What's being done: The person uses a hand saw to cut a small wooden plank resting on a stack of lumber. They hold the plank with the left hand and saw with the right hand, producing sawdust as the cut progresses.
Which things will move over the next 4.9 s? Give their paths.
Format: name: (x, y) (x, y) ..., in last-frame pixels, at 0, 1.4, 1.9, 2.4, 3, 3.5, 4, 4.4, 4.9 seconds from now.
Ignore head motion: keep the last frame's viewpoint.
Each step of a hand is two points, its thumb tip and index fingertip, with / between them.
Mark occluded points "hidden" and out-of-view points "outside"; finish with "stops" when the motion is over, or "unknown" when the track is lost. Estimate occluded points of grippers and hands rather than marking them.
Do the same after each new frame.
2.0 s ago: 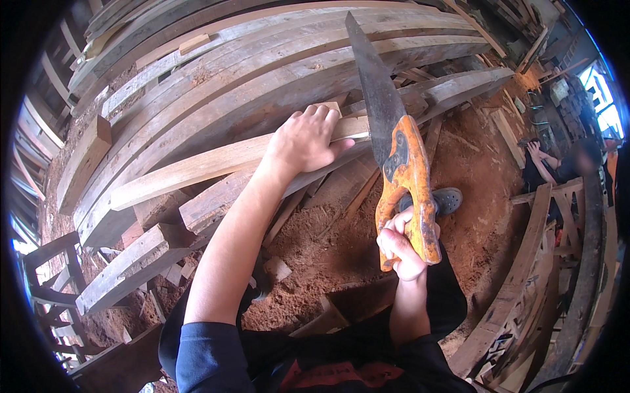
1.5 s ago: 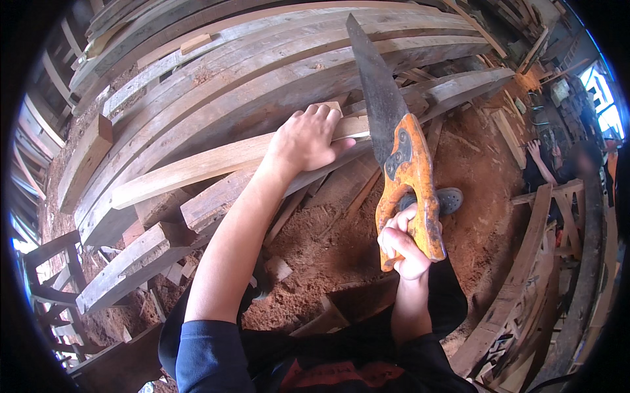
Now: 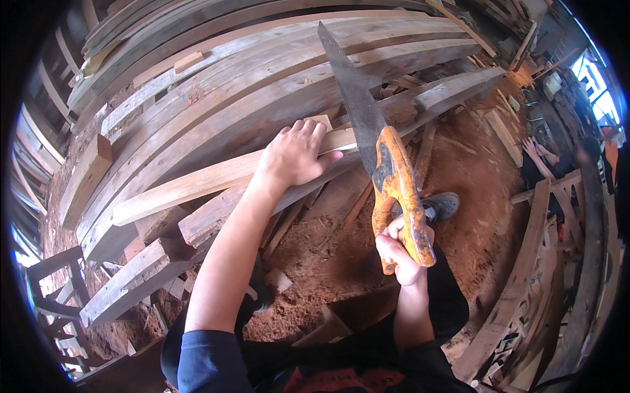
hand saw with orange handle: (377, 145) (374, 137) (371, 136) (375, 144) (379, 144) (387, 162) (383, 156) (392, 160) (382, 161)
long pale wooden plank: (241, 170) (240, 172) (239, 171) (238, 172) (246, 165) (246, 166) (248, 156) (250, 167) (251, 169)
left hand: (342, 153)/(317, 129) (342, 163)/(317, 141) (342, 159)/(317, 136) (345, 159)/(319, 136) (346, 167)/(322, 139) (350, 169)/(323, 138) (347, 156)/(321, 127) (347, 155)/(317, 130) (343, 160)/(314, 136)
right hand: (377, 239)/(393, 239) (359, 237)/(377, 234) (355, 236)/(371, 228) (361, 249)/(376, 239) (359, 243)/(373, 238) (372, 270)/(390, 261) (370, 264)/(384, 257) (390, 258)/(404, 248) (373, 269)/(386, 264)

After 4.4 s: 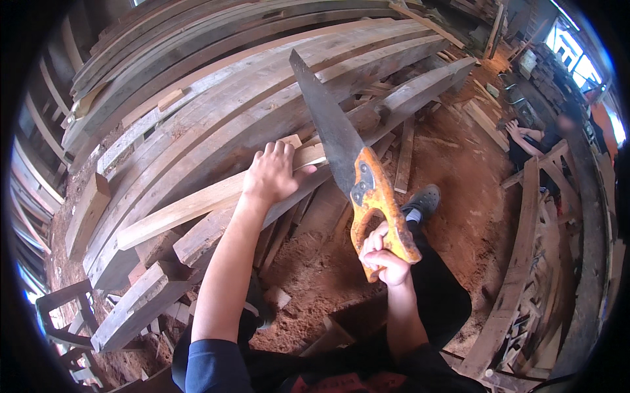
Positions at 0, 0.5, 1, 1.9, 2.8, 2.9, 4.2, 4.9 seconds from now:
hand saw with orange handle: (352, 165) (343, 168) (342, 169) (352, 170) (337, 160) (343, 171) (413, 193) (399, 196)
right hand: (365, 257)/(377, 246) (350, 269)/(361, 263) (348, 270)/(359, 264) (367, 257)/(379, 250) (339, 254)/(351, 240) (343, 270)/(355, 258) (401, 292)/(416, 281) (387, 298)/(404, 286)

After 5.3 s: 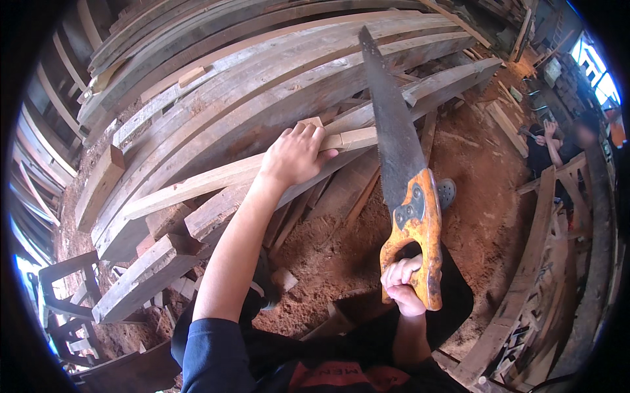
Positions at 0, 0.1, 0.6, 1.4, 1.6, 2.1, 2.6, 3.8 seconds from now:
hand saw with orange handle: (405, 175) (393, 172) (379, 162) (374, 160) (374, 160) (381, 160) (380, 158) (373, 156)
right hand: (388, 289)/(404, 276) (381, 285)/(399, 273) (369, 273)/(384, 260) (369, 271)/(382, 258) (367, 271)/(383, 257) (367, 273)/(383, 261) (367, 271)/(383, 257) (362, 269)/(376, 256)

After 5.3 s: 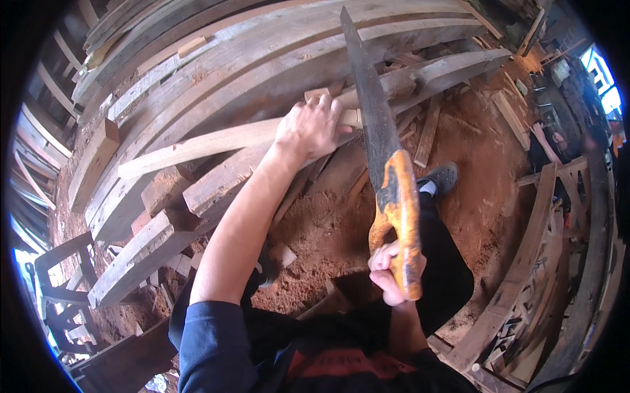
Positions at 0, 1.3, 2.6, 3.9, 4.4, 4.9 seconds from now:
hand saw with orange handle: (386, 157) (390, 126) (383, 139) (377, 102) (382, 116) (387, 141)
left hand: (345, 126)/(325, 110) (333, 127)/(309, 113) (330, 128)/(310, 115) (334, 128)/(313, 114) stops
right hand: (366, 263)/(383, 250) (380, 236)/(395, 221) (359, 248)/(372, 236) (356, 209)/(366, 200) (353, 220)/(365, 214) (348, 241)/(363, 232)

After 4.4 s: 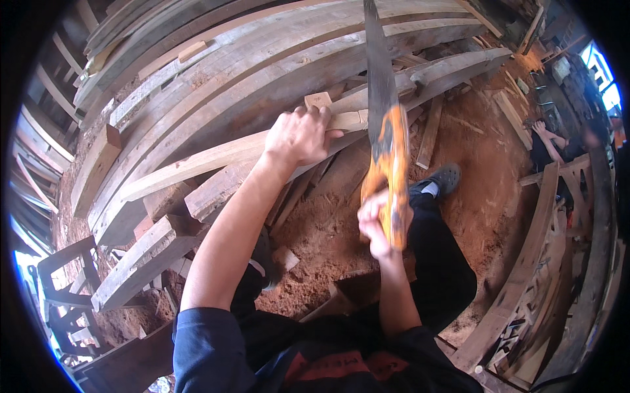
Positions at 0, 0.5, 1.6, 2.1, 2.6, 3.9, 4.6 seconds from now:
hand saw with orange handle: (386, 120) (391, 145) (382, 120) (395, 144) (398, 153) (402, 151) (408, 144)
right hand: (357, 225)/(368, 219) (352, 246)/(367, 237) (371, 218)/(383, 205) (381, 254)/(394, 242) (372, 259)/(388, 249) (402, 252)/(417, 249) (400, 257)/(415, 243)

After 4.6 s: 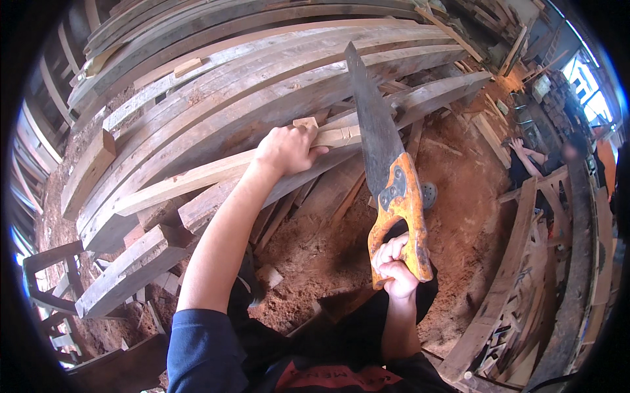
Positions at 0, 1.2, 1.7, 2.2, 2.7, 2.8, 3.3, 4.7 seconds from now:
hand saw with orange handle: (386, 165) (356, 157) (376, 166) (370, 164) (372, 166) (369, 164) (361, 175) (358, 182)
left hand: (326, 149)/(306, 133) (327, 149)/(305, 130) (325, 154)/(302, 137) (320, 154)/(297, 135) (328, 154)/(303, 138) (327, 154)/(302, 138) (317, 161)/(295, 143) (316, 154)/(296, 140)
right hand: (381, 267)/(394, 253) (346, 260)/(354, 253) (372, 262)/(382, 252) (365, 265)/(375, 256) (363, 267)/(374, 258) (363, 267)/(373, 258) (351, 282)/(360, 275) (344, 294)/(356, 284)

